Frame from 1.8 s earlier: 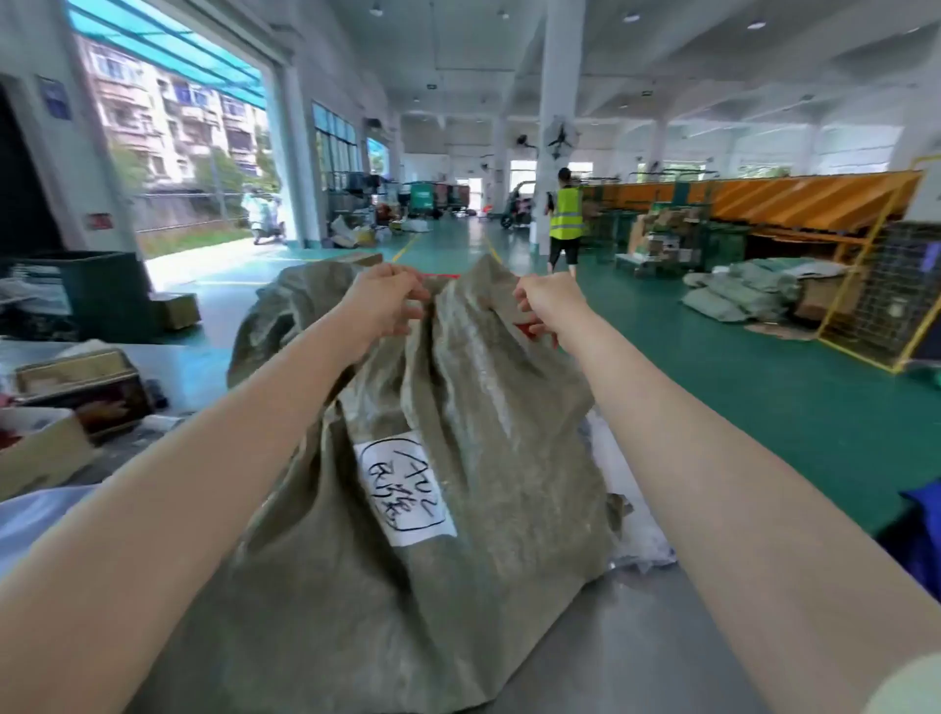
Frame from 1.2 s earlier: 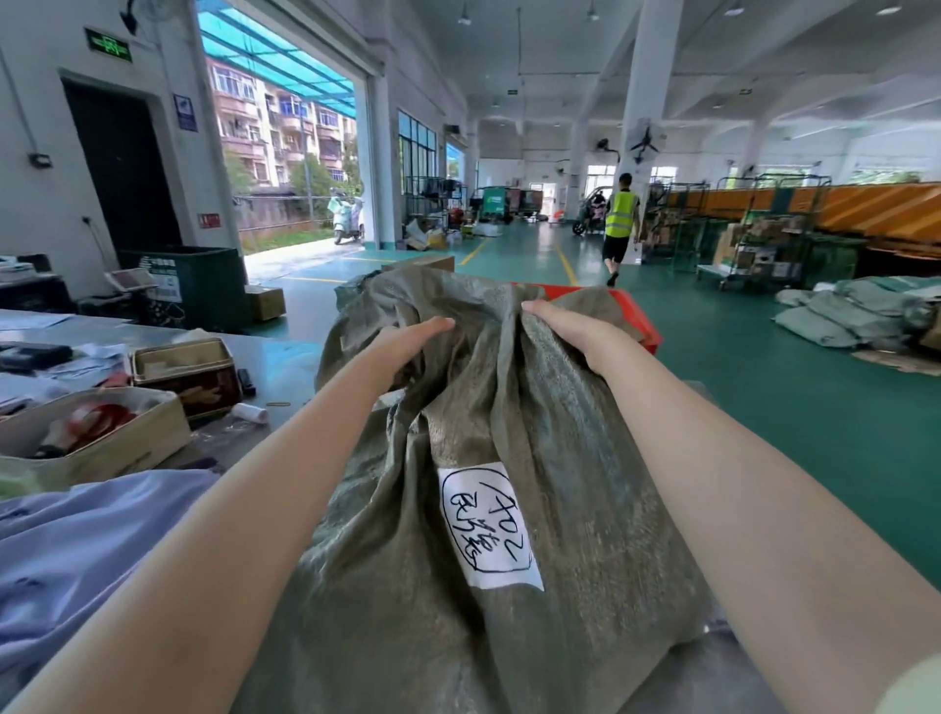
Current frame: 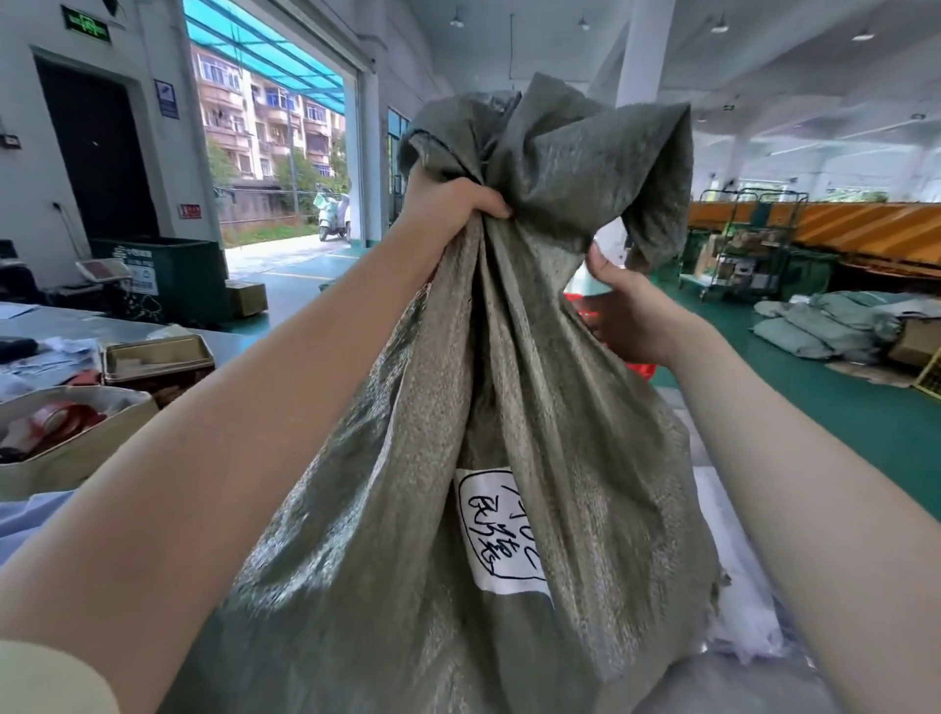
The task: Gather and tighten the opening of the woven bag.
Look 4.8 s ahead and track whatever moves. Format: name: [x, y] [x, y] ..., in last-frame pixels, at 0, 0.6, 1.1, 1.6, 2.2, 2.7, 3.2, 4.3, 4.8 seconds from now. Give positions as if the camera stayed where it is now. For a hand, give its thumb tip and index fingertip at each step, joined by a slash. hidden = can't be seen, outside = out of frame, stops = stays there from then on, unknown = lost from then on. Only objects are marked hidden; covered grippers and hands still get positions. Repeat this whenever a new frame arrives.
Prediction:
grey-green woven bag: [478, 442] [497, 444] [491, 451] [471, 457] [478, 488] [466, 482] [444, 531] [541, 511] [488, 545]
left hand: [509, 220]/[490, 183] [555, 213]/[519, 240] [536, 218]/[510, 203] [577, 223]/[544, 200] [494, 335]/[483, 323] [507, 293]/[496, 305] [561, 364]/[530, 360] [769, 581]/[719, 539] [688, 658]/[666, 631]
right hand: [566, 246]/[559, 293] [534, 186]/[522, 199] [578, 314]/[538, 323] [458, 294]/[484, 278] [479, 288]/[510, 298] [517, 298]/[510, 296] [552, 377]/[537, 371] [763, 503]/[746, 474] [826, 665]/[795, 646]

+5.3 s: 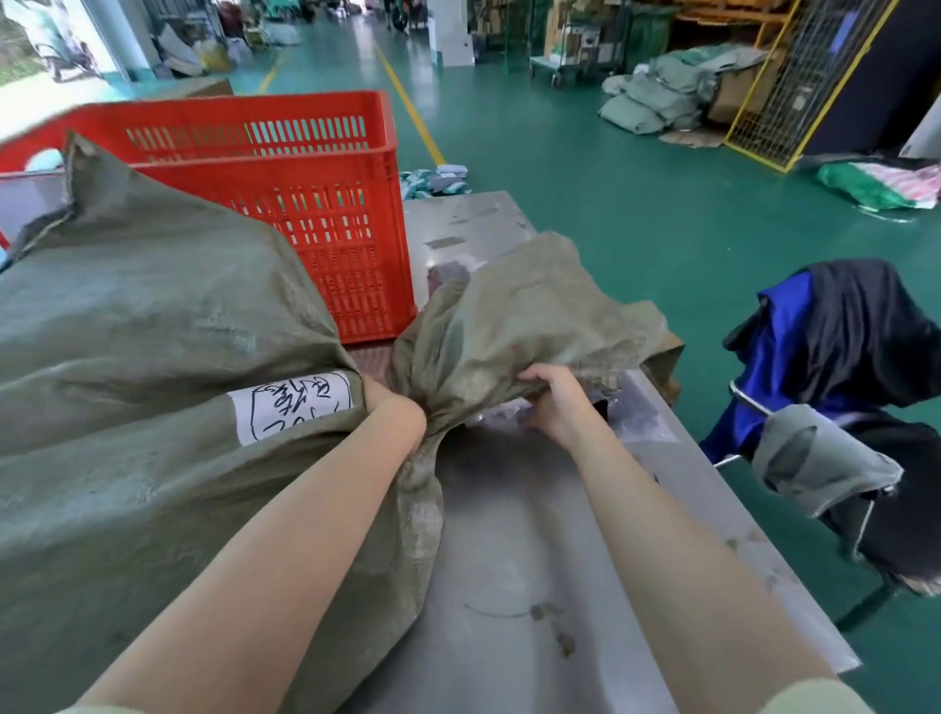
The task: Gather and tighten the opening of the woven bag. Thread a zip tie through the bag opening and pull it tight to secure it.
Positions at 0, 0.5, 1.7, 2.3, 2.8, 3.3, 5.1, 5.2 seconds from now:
grey-green woven bag: [235, 405] [222, 423] [261, 448] [261, 448] [261, 448] [198, 427] [189, 442] [186, 443]
black zip tie: hidden hidden [595, 440] [568, 508] [526, 548] [515, 564] [481, 512] [480, 511]
left hand: [392, 451]/[386, 414] [543, 390]/[531, 325] [594, 478]/[597, 475] [547, 488]/[554, 503] [537, 516]/[538, 519] [445, 413]/[412, 346] [395, 370]/[366, 371] [393, 371]/[378, 376]
right hand: [515, 379]/[514, 376] [543, 371]/[538, 371] [624, 425]/[608, 428] [562, 501]/[563, 509] [546, 459]/[539, 465] [463, 487]/[462, 501] [468, 423]/[456, 412] [464, 419]/[454, 411]

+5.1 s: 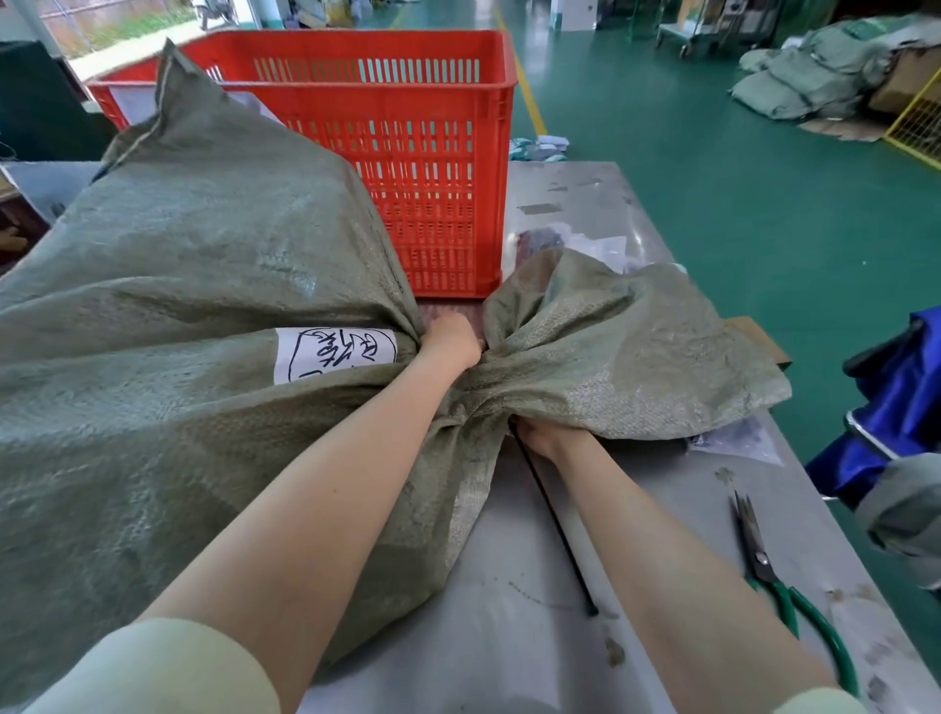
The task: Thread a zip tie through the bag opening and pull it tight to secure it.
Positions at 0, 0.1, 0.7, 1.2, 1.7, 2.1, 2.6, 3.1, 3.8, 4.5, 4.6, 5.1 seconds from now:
black zip tie: [541, 493] [540, 492] [518, 473] [486, 323] [459, 341] [495, 375] [496, 377] [511, 387] [506, 395] [504, 392] [504, 393] [495, 391]
left hand: [476, 328]/[446, 325] [474, 329]/[457, 333] [449, 269]/[443, 280] [496, 278]/[484, 292] [493, 280]/[473, 280] [503, 301]/[500, 313] [484, 290]/[494, 327] [514, 345]/[497, 356] [514, 344]/[508, 357] [511, 354]/[510, 361] [516, 364]/[504, 362] [499, 346]/[508, 359]
right hand: [544, 398]/[531, 384] [538, 393]/[527, 384] [506, 448]/[489, 445] [479, 404]/[460, 419] [454, 359]/[452, 358] [502, 338]/[492, 341] [497, 358]/[484, 349] [513, 365]/[518, 362] [507, 366]/[516, 366] [508, 372]/[507, 373] [523, 371]/[514, 382] [512, 404]/[522, 439]

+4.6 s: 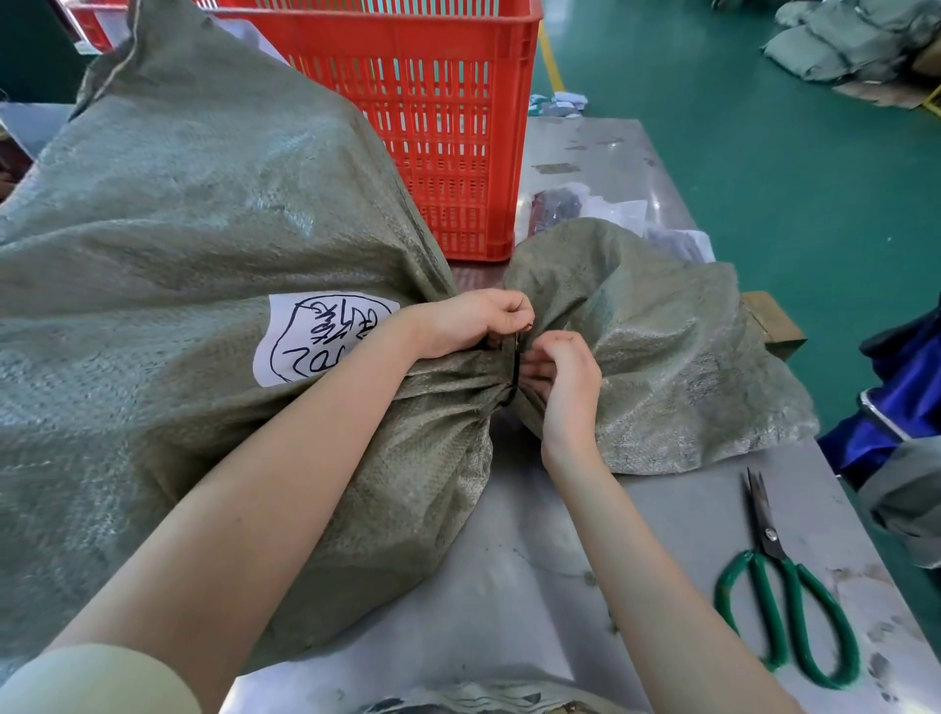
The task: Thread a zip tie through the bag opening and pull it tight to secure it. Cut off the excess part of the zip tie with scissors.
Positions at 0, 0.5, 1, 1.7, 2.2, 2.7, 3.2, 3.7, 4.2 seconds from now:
black zip tie: [516, 361] [507, 358] [505, 356] [501, 363] [508, 379] [485, 359] stops
green-handled scissors: [776, 564] [776, 564] [776, 564] [776, 564] [776, 564] [776, 564] [770, 562] [793, 533] [649, 418]
left hand: [531, 330]/[519, 327] [513, 311]/[522, 324] [516, 325]/[522, 333] [503, 342]/[509, 347] [495, 348]/[501, 350] [633, 386]/[678, 409] [703, 528]/[727, 537] [680, 491]/[712, 500] [513, 316]/[552, 313]
right hand: [538, 337]/[528, 348] [526, 372]/[536, 408] [519, 339]/[525, 365] [503, 370]/[514, 382] [513, 404]/[519, 428] [629, 433]/[613, 448] [753, 570]/[798, 565] [792, 560]/[816, 547] [628, 426]/[671, 419]

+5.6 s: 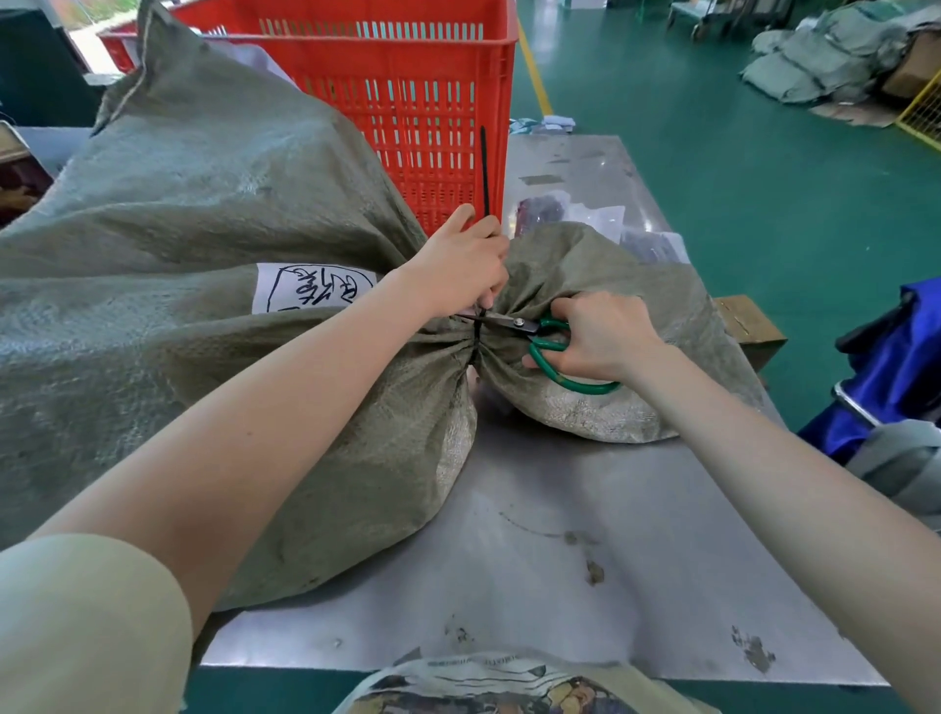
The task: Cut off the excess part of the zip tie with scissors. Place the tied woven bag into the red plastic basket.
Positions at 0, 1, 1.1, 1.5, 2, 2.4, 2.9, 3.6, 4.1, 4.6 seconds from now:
grey-green woven bag: [265, 309] [265, 309] [265, 309] [265, 309] [265, 309] [265, 309] [254, 321] [232, 291] [305, 255] [278, 285]
black zip tie: [478, 331] [476, 335] [476, 335] [476, 335] [476, 335] [476, 335] [476, 335] [406, 116] outside [257, 5]
green-handled scissors: [541, 336] [671, 400] [706, 429] [757, 501] [761, 535] [763, 549] [763, 549] [763, 549] [763, 549] hidden
black zip tie tail piece: hidden [639, 303] [652, 355] [733, 504] [747, 533] [711, 535] [628, 495] stops
left hand: [495, 289]/[488, 287] [606, 302]/[623, 317] [627, 342]/[653, 351] [673, 467]/[703, 456] [694, 493]/[702, 474] [643, 430]/[665, 430] [450, 290]/[471, 274] [342, 160]/[336, 145] [235, 80]/[178, 68] [215, 96]/[205, 104]
right hand: [519, 351]/[557, 329] [668, 410]/[697, 431] [700, 434]/[725, 462] [752, 511]/[780, 545] [755, 574]/[776, 589] [692, 501]/[700, 514] [470, 333]/[461, 370] [439, 117]/[429, 120] outside/[339, 20] [317, 70]/[371, 79]

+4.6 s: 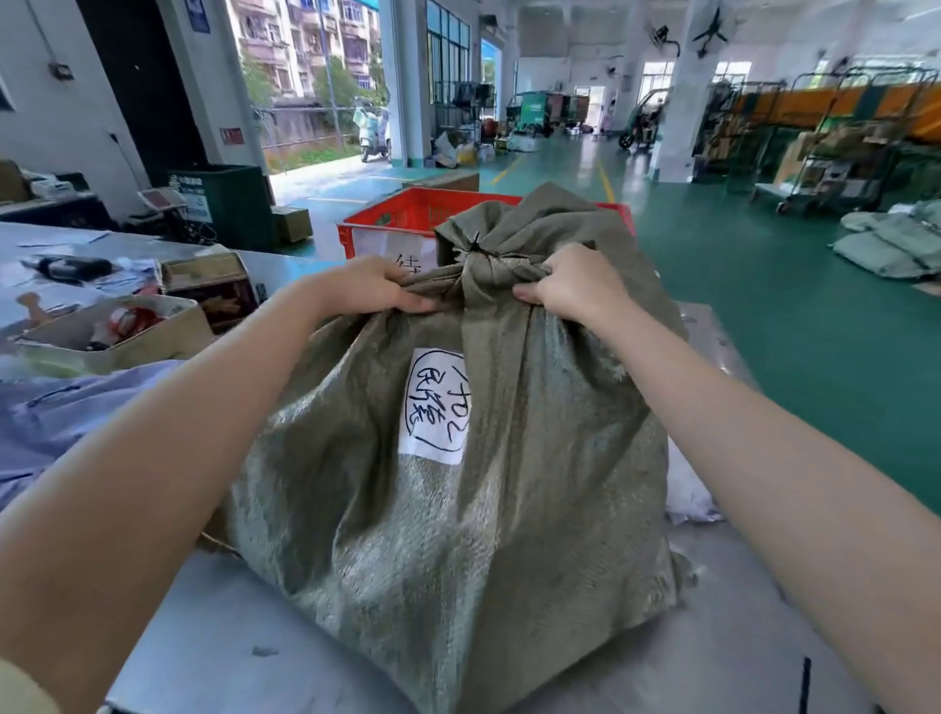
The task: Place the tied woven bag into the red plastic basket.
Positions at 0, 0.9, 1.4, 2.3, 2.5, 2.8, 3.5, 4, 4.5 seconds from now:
grey-green woven bag: [463, 442] [487, 281] [474, 177] [487, 77] [489, 75] [487, 84] [481, 58] [471, 119] [459, 138]
left hand: [437, 299]/[419, 295] [464, 34]/[477, 54] outside outside outside [502, 15]/outside [469, 11]/outside [439, 92]/[451, 63] [412, 121]/[424, 112]
right hand: [508, 290]/[547, 301] [467, 90]/[539, 102] outside outside outside outside outside [491, 24]/outside [457, 69]/[464, 66]

